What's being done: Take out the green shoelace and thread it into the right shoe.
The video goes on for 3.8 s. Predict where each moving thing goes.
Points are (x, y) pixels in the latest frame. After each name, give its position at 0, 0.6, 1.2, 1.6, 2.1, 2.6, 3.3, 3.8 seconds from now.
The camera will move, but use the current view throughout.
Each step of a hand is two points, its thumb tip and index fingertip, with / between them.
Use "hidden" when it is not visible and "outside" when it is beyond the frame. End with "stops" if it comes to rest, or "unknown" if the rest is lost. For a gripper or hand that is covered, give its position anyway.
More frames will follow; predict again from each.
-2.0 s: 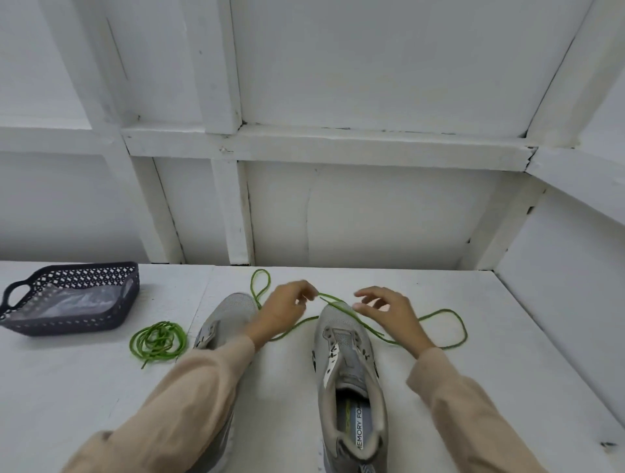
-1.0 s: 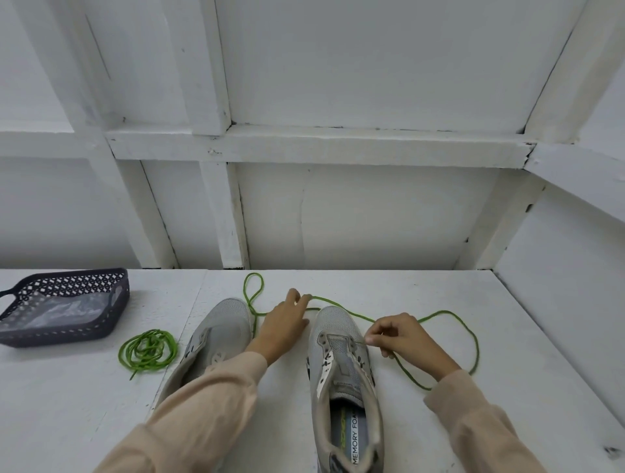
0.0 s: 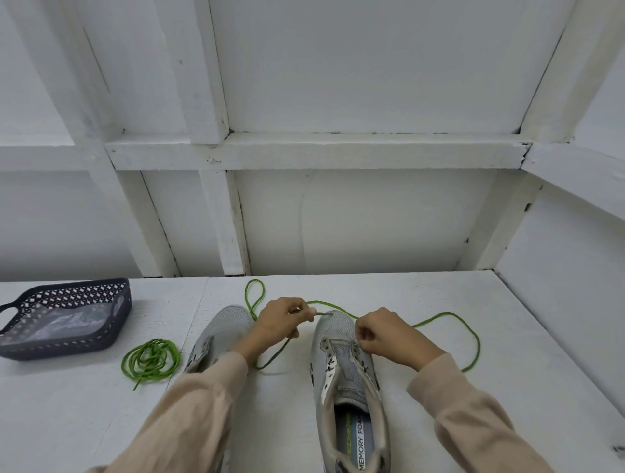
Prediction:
left hand: (316, 308)/(311, 319) (318, 325)/(317, 329) (323, 328)/(318, 329) (316, 330)/(313, 332) (320, 332)/(315, 335) (322, 331)/(320, 330) (326, 338)/(329, 333) (341, 338)/(337, 335)
right hand: (366, 339)/(362, 342) (336, 337)/(333, 328) (331, 335)/(330, 335) (333, 346)/(333, 345) (328, 348)/(332, 344) (326, 348)/(329, 343) (330, 347)/(333, 346) (344, 336)/(345, 335)

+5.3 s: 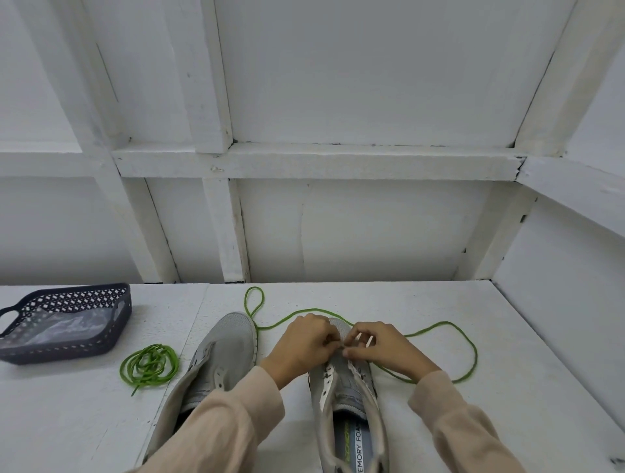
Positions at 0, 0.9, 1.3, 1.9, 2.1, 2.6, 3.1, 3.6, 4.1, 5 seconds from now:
green shoelace: (322, 310) (319, 310) (322, 311) (320, 310) (321, 310) (319, 310) (328, 307) (337, 280) (335, 306) (332, 308)
left hand: (337, 340)/(339, 338) (333, 341)/(330, 340) (340, 351)/(341, 343) (339, 347)/(329, 326) (338, 345)/(333, 323) (354, 350)/(350, 331) (355, 353)/(348, 342) (351, 342)/(349, 345) (347, 335)/(346, 343) (349, 339)/(338, 347)
right hand: (340, 354)/(346, 347) (342, 343)/(340, 342) (344, 346)/(344, 343) (338, 347)/(332, 339) (337, 345)/(333, 340) (333, 330)/(327, 328) (335, 243)/(331, 239) (349, 131)/(349, 124) (340, 300)/(356, 313) (337, 285)/(328, 275)

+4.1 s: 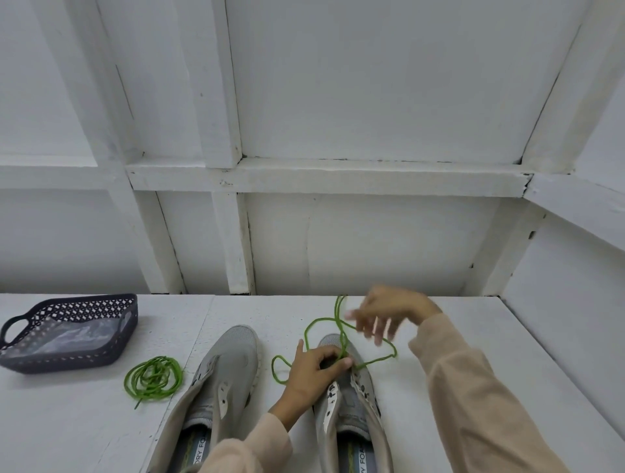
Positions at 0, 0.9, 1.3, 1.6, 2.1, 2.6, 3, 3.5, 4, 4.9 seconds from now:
green shoelace: (340, 322) (338, 323) (341, 327) (351, 329) (349, 343) (345, 339) (345, 338) (349, 324) (346, 337) (333, 322)
right hand: (345, 316)/(362, 330) (342, 300)/(333, 290) (354, 336)/(353, 323) (385, 290)/(394, 280) (373, 345)/(377, 336) (356, 346)/(347, 339) (356, 353)/(354, 347) (374, 299)/(378, 304) (350, 315)/(361, 330) (319, 296)/(326, 299)

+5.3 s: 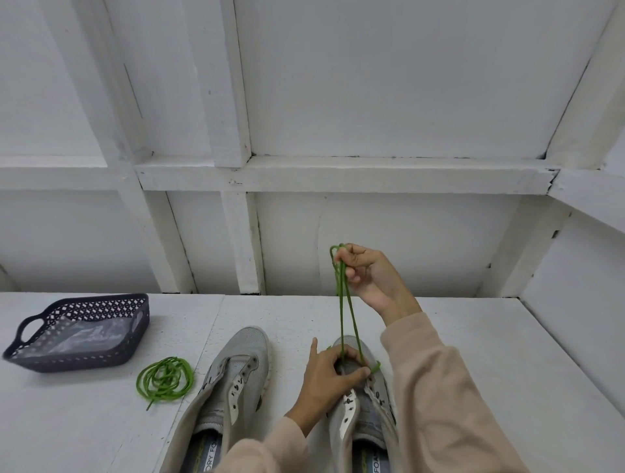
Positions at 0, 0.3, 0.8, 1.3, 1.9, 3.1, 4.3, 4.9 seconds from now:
green shoelace: (345, 307) (342, 318) (351, 337) (357, 343) (352, 336) (347, 321) (343, 320) (341, 330)
left hand: (370, 366)/(365, 364) (367, 372)/(366, 363) (368, 372)/(369, 362) (371, 373)/(371, 358) (369, 369)/(367, 330) (375, 376)/(364, 351) (341, 329)/(343, 329) (305, 293)/(297, 280)
right hand: (334, 255)/(339, 259) (343, 272)/(336, 280) (371, 348)/(357, 340) (384, 342)/(360, 331) (347, 359)/(363, 354) (334, 292)/(336, 295) (417, 301)/(423, 293) (447, 307)/(444, 300)

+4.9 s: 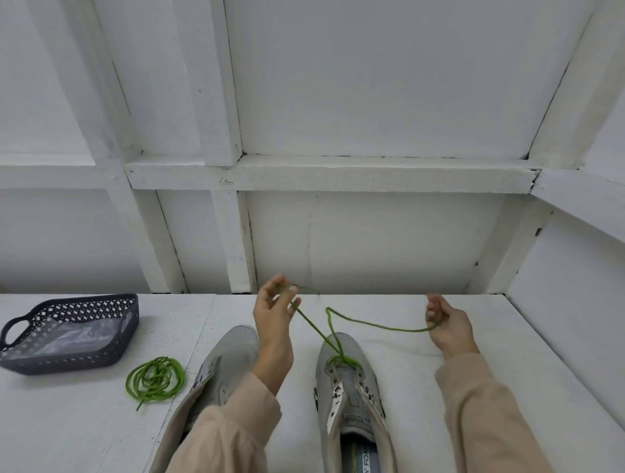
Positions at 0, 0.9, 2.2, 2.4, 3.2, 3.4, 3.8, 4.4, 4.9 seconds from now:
green shoelace: (332, 327) (343, 322) (336, 346) (335, 345) (338, 341) (351, 338) (360, 337) (353, 332) (337, 333)
left hand: (296, 291)/(288, 278) (282, 295)/(283, 285) (298, 296)/(301, 285) (288, 290)/(291, 280) (330, 300)/(335, 302) (360, 306)/(354, 307) (359, 311)/(357, 321) (352, 335)/(348, 339) (316, 319)/(320, 325)
right hand: (436, 303)/(432, 296) (347, 332)/(350, 320) (304, 316)/(309, 305) (300, 316)/(306, 308) (355, 291)/(349, 278) (356, 285)/(356, 275) (372, 271)/(380, 268) (398, 263)/(399, 258) (416, 282)/(423, 275)

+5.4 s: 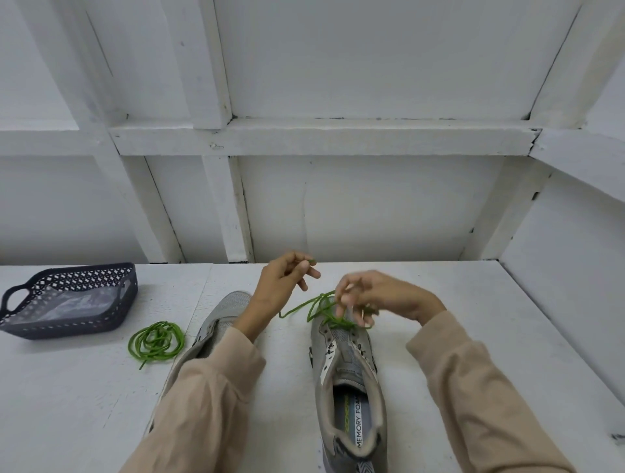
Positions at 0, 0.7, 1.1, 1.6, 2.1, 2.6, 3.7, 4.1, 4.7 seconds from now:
left hand: (304, 262)/(312, 263) (322, 310)/(326, 306) (310, 268)/(311, 267) (312, 282)/(316, 283) (310, 299)/(316, 298) (316, 318)/(320, 316) (319, 326)/(326, 326) (337, 320)/(326, 327) (330, 327)/(324, 323)
right hand: (343, 300)/(340, 299) (345, 299)/(342, 300) (348, 288)/(346, 287) (336, 309)/(330, 306) (351, 307)/(346, 307) (364, 333)/(358, 335) (359, 337)/(357, 333) (340, 327)/(350, 329) (354, 325)/(349, 314)

